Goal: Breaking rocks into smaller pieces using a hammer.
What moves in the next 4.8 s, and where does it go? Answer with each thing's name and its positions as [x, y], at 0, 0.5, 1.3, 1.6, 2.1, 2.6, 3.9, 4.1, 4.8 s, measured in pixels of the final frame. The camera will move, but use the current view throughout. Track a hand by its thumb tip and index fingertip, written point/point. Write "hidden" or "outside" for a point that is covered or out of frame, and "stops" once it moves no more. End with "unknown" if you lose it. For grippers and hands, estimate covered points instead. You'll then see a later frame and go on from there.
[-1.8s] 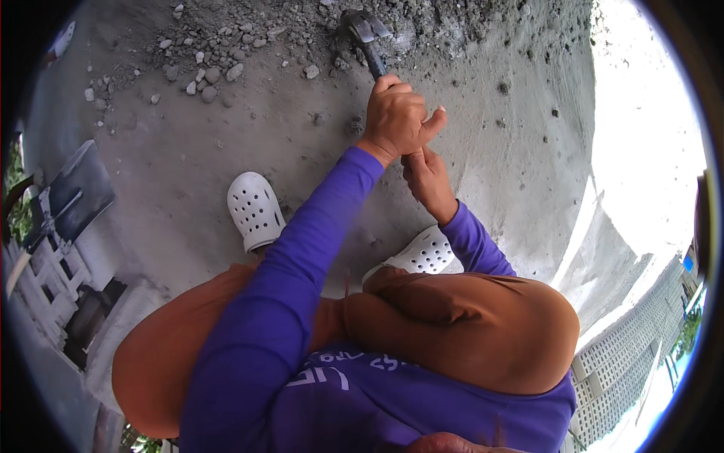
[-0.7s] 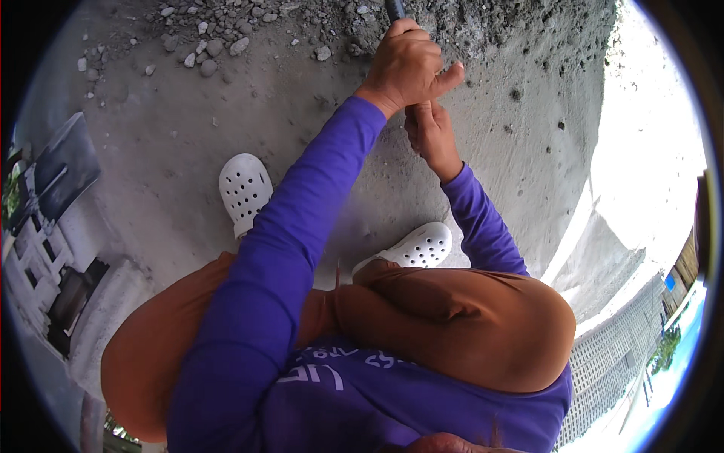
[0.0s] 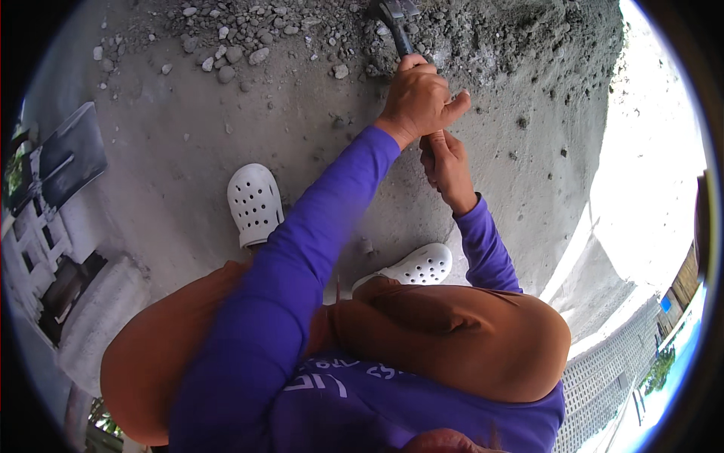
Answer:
claw hammer: [403, 45] [373, 39] [463, 62] [376, 71] [395, 65] [418, 33] [519, 87] [428, 75] [436, 70]
left hand: [468, 102]/[434, 109] [449, 89]/[418, 96] [510, 144]/[467, 142] [452, 121]/[421, 132] [461, 122]/[430, 131] [484, 110]/[441, 111] [533, 173]/[493, 159] [483, 132]/[447, 137] [491, 133]/[458, 137]
right hand: [437, 127]/[423, 147] [415, 118]/[403, 137] [467, 166]/[445, 177] [422, 152]/[414, 165] [426, 148]/[412, 160] [439, 138]/[419, 152] [478, 171]/[459, 166] [448, 150]/[432, 165] [457, 155]/[439, 169]

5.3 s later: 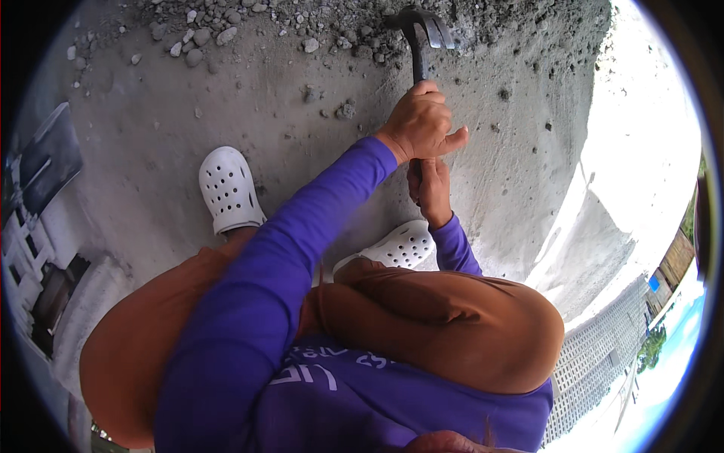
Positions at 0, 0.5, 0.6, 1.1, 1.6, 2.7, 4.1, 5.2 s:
claw hammer: [421, 70] [446, 57] [403, 58] [441, 52] [534, 40] [456, 44] [464, 57] [450, 38]
left hand: [469, 133]/[436, 132] [482, 130]/[449, 130] [458, 117]/[428, 123] [482, 131]/[445, 126] [549, 143]/[507, 121] [499, 119]/[462, 111] [504, 139]/[467, 128] [495, 117]/[462, 103]
right hand: [436, 148]/[415, 160] [440, 146]/[423, 150] [427, 139]/[413, 152] [437, 141]/[417, 146] [496, 139]/[463, 138] [459, 130]/[438, 144] [461, 146]/[436, 152] [460, 122]/[441, 137]

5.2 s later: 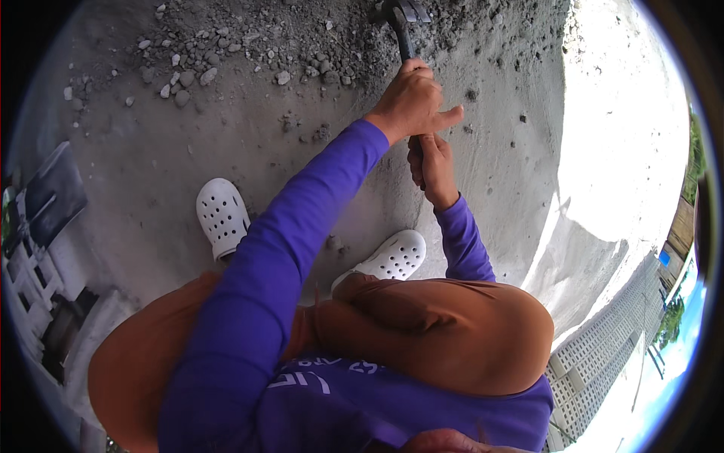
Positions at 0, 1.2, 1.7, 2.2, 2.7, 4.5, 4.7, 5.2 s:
claw hammer: [406, 51] [394, 80] [384, 86] [455, 104] [454, 119] [382, 51] [363, 57] [446, 101]
left hand: [460, 117]/[427, 110] [442, 144]/[412, 144] [438, 146]/[407, 146] [478, 178]/[442, 169] [484, 195]/[446, 186] [438, 114]/[400, 121] [429, 116]/[394, 120] [480, 166]/[444, 159]
right hand: [428, 129]/[413, 146] [411, 156]/[395, 173] [405, 160]/[390, 176] [425, 180]/[407, 182] [437, 195]/[416, 198] [400, 138]/[385, 150] [390, 139]/[380, 153] [420, 177]/[414, 163]

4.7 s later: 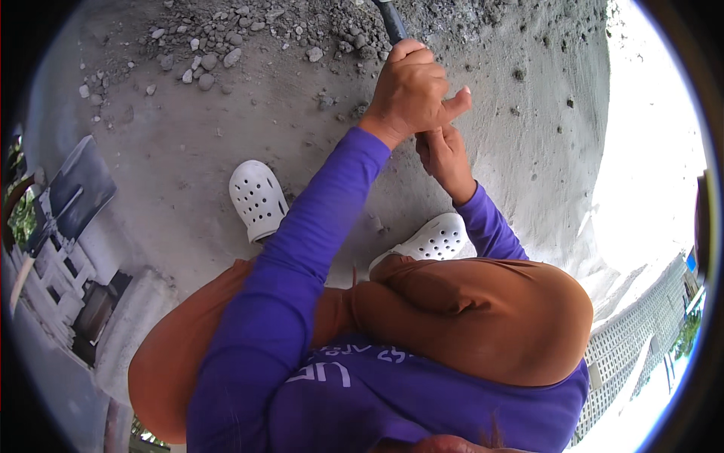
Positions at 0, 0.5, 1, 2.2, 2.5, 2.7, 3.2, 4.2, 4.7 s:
claw hammer: [397, 32] [491, 81] [393, 71] [386, 91] [362, 62] [341, 52] [309, 18] [294, 39] [294, 40]
left hand: [473, 97]/[435, 100] [527, 156]/[489, 146] [445, 124]/[433, 113] [341, 138]/[357, 126] [362, 128]/[353, 112] [349, 125]/[329, 107] [329, 78]/[305, 84] [309, 84]/[301, 92] [324, 91]/[312, 95]
right hand: [431, 119]/[420, 133] [463, 162]/[457, 146] [442, 148]/[438, 173] [379, 140]/[386, 158] [368, 140]/[370, 164] [335, 143]/[333, 149] [332, 105]/[328, 133] [319, 136]/[315, 116] [313, 115]/[321, 109]

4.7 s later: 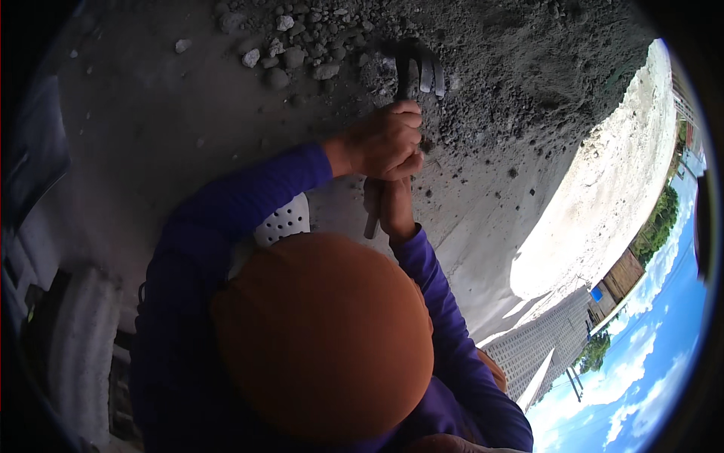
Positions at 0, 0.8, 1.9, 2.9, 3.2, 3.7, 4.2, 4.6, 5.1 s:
claw hammer: [404, 93] [409, 164] [393, 165] [370, 106] [415, 119] [388, 111] [389, 111] [436, 111] [423, 90]
left hand: [431, 174]/[404, 160] [416, 235]/[402, 221] [404, 224]/[393, 216] [402, 179]/[378, 167] [426, 209]/[400, 189] [413, 186]/[386, 175] [412, 175]/[390, 163] [449, 224]/[422, 188] [439, 194]/[413, 175]
right hand: [391, 173]/[386, 161] [370, 233]/[371, 241] [366, 227]/[369, 224] [348, 191]/[352, 183] [370, 190]/[365, 189] [382, 174]/[367, 190] [369, 170]/[371, 163] [404, 184]/[399, 177] [391, 176]/[388, 177]

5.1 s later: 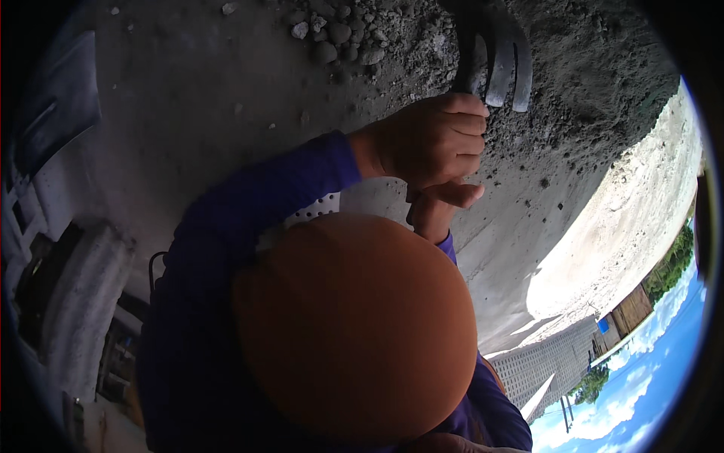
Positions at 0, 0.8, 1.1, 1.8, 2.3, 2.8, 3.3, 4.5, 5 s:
claw hammer: [465, 82] [443, 77] [493, 88] [428, 82] [432, 77] [430, 100] [428, 105] [368, 104] [429, 131]
left hand: [475, 185]/[449, 164] [471, 163]/[444, 146] [504, 206]/[471, 167] [451, 155]/[425, 143] [455, 152]/[438, 139] [447, 121]/[433, 135] [446, 129]/[420, 138] [398, 123]/[378, 145] [443, 174]/[412, 181]
right hand: [426, 165]/[422, 167] [422, 151]/[421, 150] [441, 166]/[432, 161] [384, 183]/[381, 192] [385, 182]/[391, 201] [387, 184]/[398, 202] [379, 182]/[388, 198] [370, 184]/[378, 198] [403, 174]/[405, 173]

